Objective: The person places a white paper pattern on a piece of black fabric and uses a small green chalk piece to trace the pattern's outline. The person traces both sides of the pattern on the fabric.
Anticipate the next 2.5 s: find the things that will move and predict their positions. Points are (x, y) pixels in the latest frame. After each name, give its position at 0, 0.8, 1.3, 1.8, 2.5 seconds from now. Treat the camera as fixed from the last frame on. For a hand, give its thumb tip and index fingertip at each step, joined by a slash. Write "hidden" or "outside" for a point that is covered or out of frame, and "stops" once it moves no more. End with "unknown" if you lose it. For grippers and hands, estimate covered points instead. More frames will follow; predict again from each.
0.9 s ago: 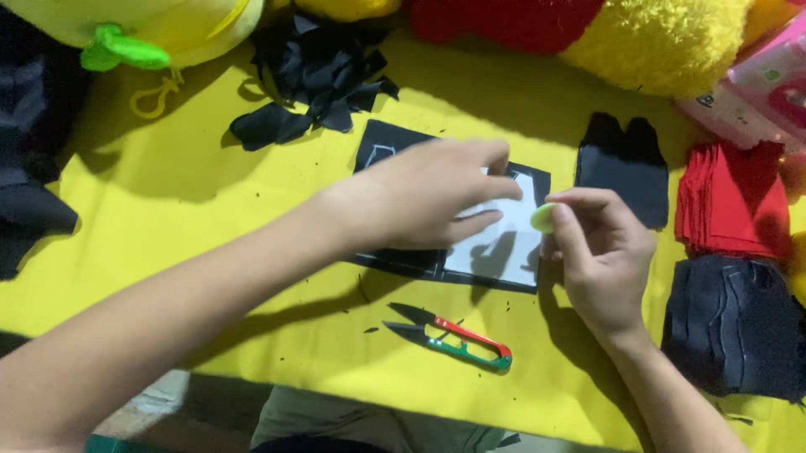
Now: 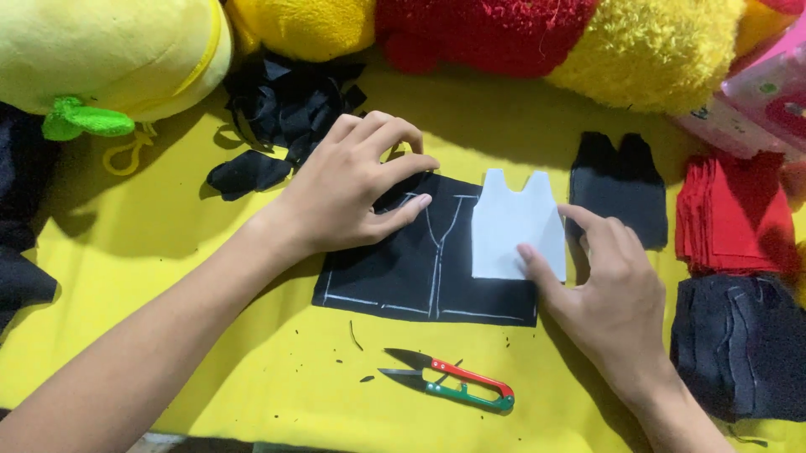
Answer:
white paper pattern: (518, 229) (673, 181) (595, 214) (445, 145) (467, 140)
small green chalk piece: hidden (733, 242) (671, 258) (596, 259) (581, 255)
left hand: (427, 199)/(430, 165) (434, 192)/(437, 167) (445, 189)/(414, 169) (421, 145)/(412, 138) (419, 191)/(398, 170)
right hand: (524, 253)/(566, 213) (689, 182)/(687, 192) (617, 219)/(603, 225) (566, 246)/(555, 214) (573, 260)/(549, 206)

